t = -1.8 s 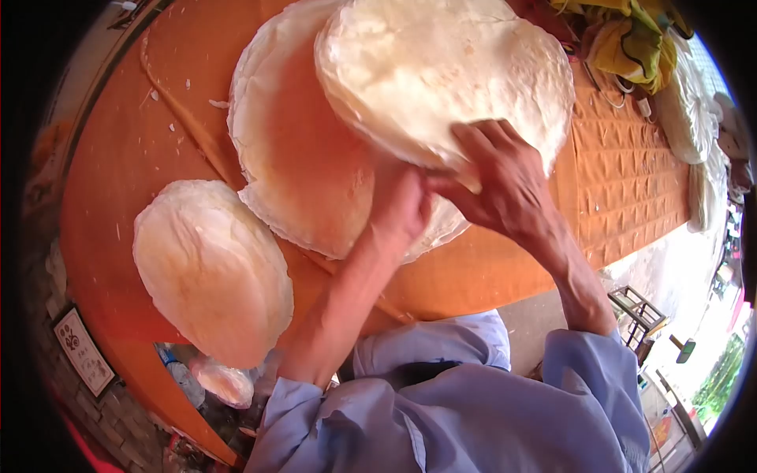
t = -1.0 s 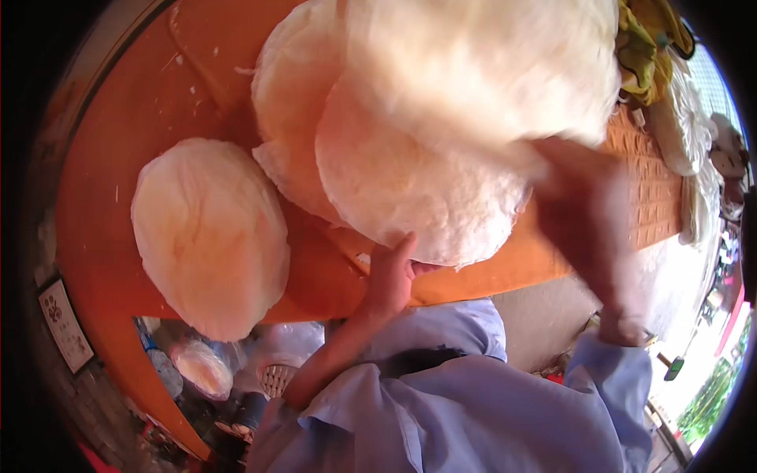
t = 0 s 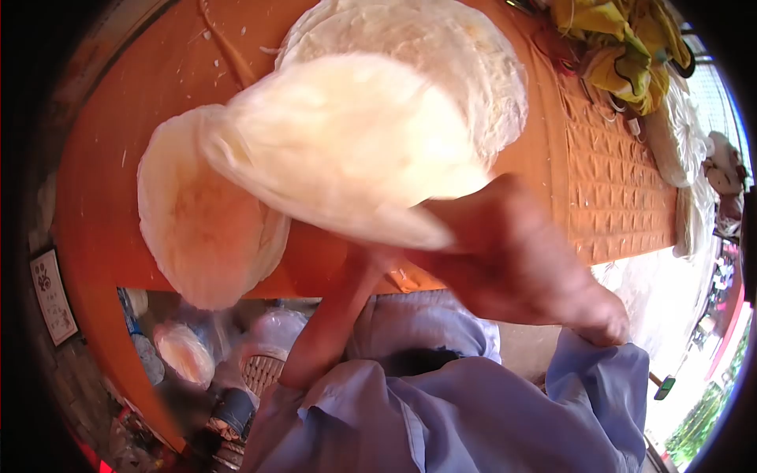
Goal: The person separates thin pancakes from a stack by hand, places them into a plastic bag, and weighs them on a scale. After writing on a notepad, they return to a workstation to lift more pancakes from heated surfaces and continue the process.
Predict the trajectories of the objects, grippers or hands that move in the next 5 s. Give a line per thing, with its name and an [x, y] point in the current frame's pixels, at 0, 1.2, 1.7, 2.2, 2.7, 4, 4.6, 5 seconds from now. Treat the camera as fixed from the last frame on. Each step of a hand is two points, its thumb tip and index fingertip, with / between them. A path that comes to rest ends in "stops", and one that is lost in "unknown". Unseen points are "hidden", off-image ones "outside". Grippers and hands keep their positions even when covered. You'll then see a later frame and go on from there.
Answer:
small batch of thin pancakes: [349, 148] [181, 195] [200, 210] [204, 202] stops
stack of ragged thin pancakes: [420, 53] [420, 53] [420, 53] [420, 53] [397, 99] [398, 98] [406, 92] [405, 96]
left hand: [372, 201]/[385, 180] [140, 277]/[137, 263] [163, 293]/[170, 272] [199, 317]/[204, 307] [321, 195]/[329, 188] [349, 151]/[362, 144] [380, 166]/[383, 159] [371, 140]/[384, 138]
right hand: [443, 246]/[434, 230] [206, 127]/[212, 110] [214, 149]/[232, 117] [296, 144]/[290, 94] [414, 181]/[401, 161] [405, 141]/[397, 126] [427, 115]/[426, 115] [423, 148]/[427, 143]

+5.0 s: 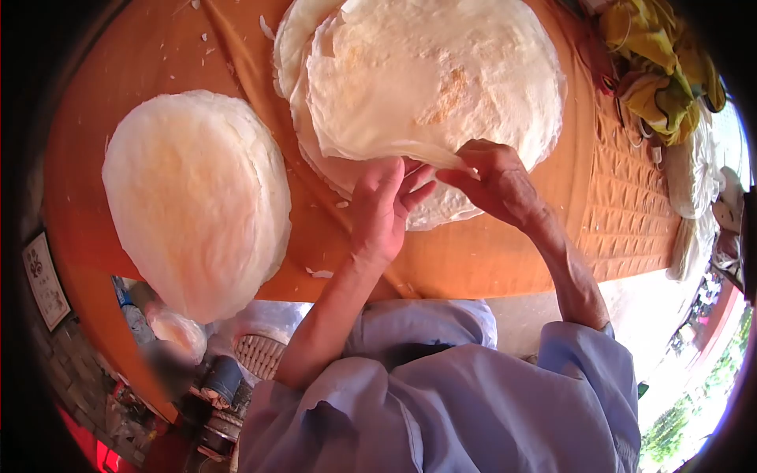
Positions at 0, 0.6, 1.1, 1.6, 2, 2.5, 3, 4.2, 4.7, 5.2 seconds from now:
stack of ragged thin pancakes: [428, 89] [439, 93] [435, 91] [436, 96] [436, 95] [435, 98] [436, 92] [443, 87] [423, 112] [423, 98]
left hand: [393, 160]/[408, 155] [411, 173]/[417, 153] [427, 179]/[428, 155] [414, 180]/[412, 166] [388, 199]/[381, 171] [373, 198]/[380, 184] [368, 176]/[389, 154] [422, 162]/[421, 169] [392, 192]/[392, 183] [359, 207]/[354, 198]
right hand: [451, 175]/[456, 167] [443, 206]/[449, 166] [443, 186]/[445, 161] [431, 188]/[436, 180] [615, 52]/[607, 36] [432, 191]/[431, 184] [462, 171]/[457, 169] [479, 160]/[474, 147] [613, 69]/[603, 52] [468, 175]/[465, 174]

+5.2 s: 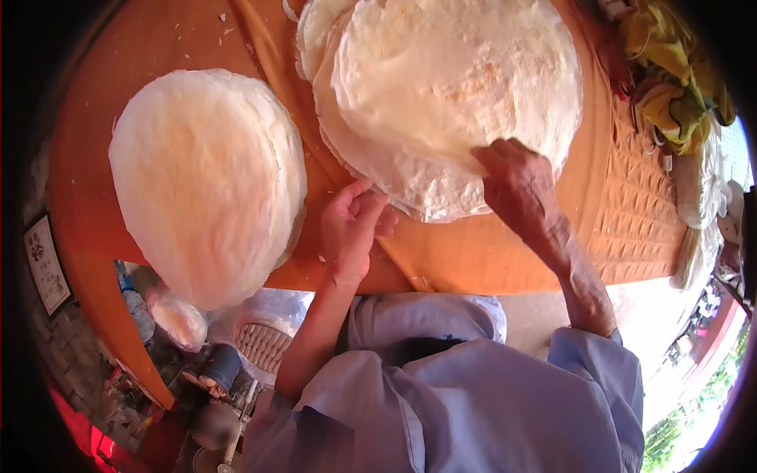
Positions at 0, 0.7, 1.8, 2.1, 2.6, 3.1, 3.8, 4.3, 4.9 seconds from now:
stack of ragged thin pancakes: [453, 89] [437, 93] [442, 98] [438, 90] [430, 61] [426, 53] [424, 50] [417, 103] [437, 106]
left hand: [380, 195]/[375, 186] [382, 185]/[397, 175] [400, 196]/[407, 199] [412, 179]/[425, 166] [371, 148]/[372, 144] [382, 128]/[389, 116] [400, 117]/[411, 103] [418, 192]/[431, 179] [352, 204]/[379, 184]
right hand: [494, 169]/[491, 168] [429, 207]/[434, 170] [467, 188]/[471, 186] [471, 179]/[462, 159] [518, 109]/[526, 106] [479, 88]/[477, 92] [425, 133]/[436, 89] [533, 67]/[535, 63] [457, 169]/[456, 168]

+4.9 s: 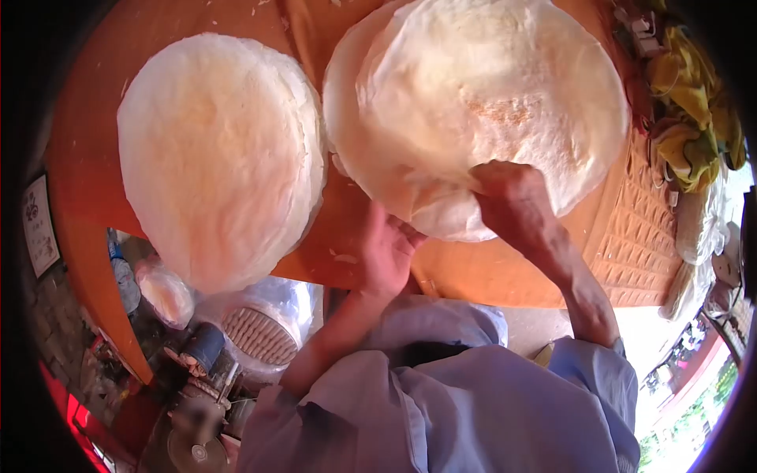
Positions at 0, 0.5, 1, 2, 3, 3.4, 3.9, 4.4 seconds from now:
stack of ragged thin pancakes: [479, 116] [463, 103] [469, 107] [462, 136] [545, 91] [512, 64] [511, 117] [561, 159]
left hand: [378, 201]/[406, 184] [394, 171]/[398, 155] [441, 194]/[450, 186] [441, 245]/[444, 260] [435, 157]/[428, 147] [456, 146]/[451, 151] [466, 222]/[463, 206] [423, 200]/[422, 182]
right hand: [489, 181]/[488, 181] [426, 183]/[433, 165] [479, 181]/[486, 174] [459, 227]/[463, 226] [702, 159]/[698, 138] [559, 104]/[563, 106] [646, 150]/[645, 126] unknown

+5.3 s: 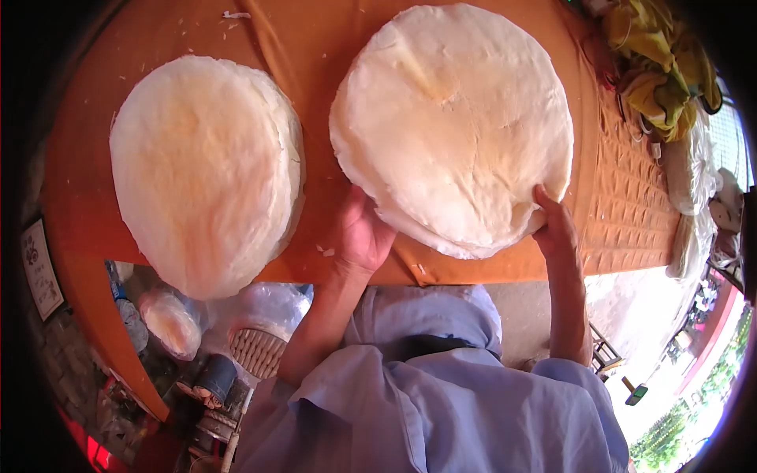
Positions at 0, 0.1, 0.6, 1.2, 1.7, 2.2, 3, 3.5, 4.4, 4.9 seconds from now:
stack of ragged thin pancakes: [452, 130] [454, 130] [461, 119] [461, 123] [469, 114] [496, 130] [445, 151] [435, 166] [315, 131] [190, 181]
left hand: [356, 182]/[378, 162] [359, 185]/[380, 162] [372, 168]/[401, 145] [410, 189]/[407, 161] [444, 190]/[446, 178] [405, 199]/[407, 184] [368, 232]/[384, 213] [386, 247]/[373, 205] [162, 252]/[165, 206] [161, 287]/[159, 277]
right hand: [541, 184]/[530, 181] [540, 184]/[531, 181] [438, 218]/[461, 156] [467, 203]/[471, 199] [456, 204]/[472, 167] unknown

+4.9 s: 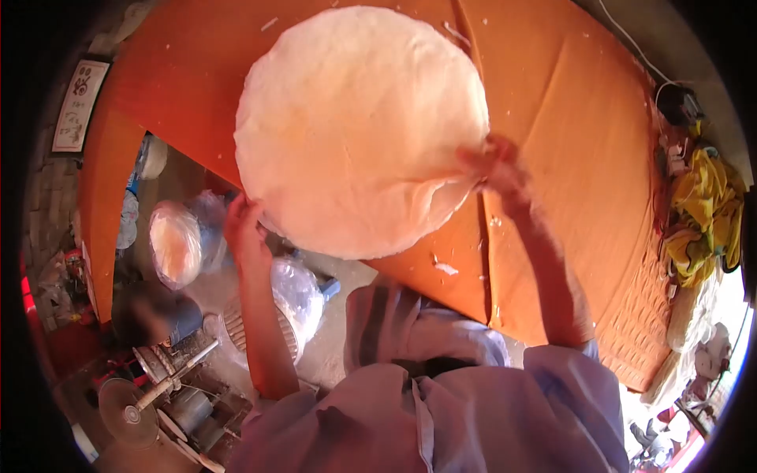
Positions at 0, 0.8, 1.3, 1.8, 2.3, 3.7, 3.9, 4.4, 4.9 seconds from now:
round slatted bamboo rack: [257, 330] [257, 330] [257, 330] [257, 330] [257, 330] [249, 335] [232, 340] [169, 206] [194, 157]
left hand: [254, 202]/[252, 191] [359, 80]/[353, 43] [370, 86]/[363, 51] [261, 132]/[256, 121] [280, 142]/[266, 136] [288, 343]/[288, 337] [267, 353]/[265, 346] [200, 227]/[198, 217] [267, 203]/[262, 195]
right hand: [459, 150]/[468, 141] [381, 213]/[393, 160] [393, 171]/[406, 122] [373, 39]/[401, 16] [389, 49]/[398, 43] [337, 106]/[326, 78] [333, 112]/[321, 84] [324, 116]/[309, 85] [321, 117]/[310, 82]

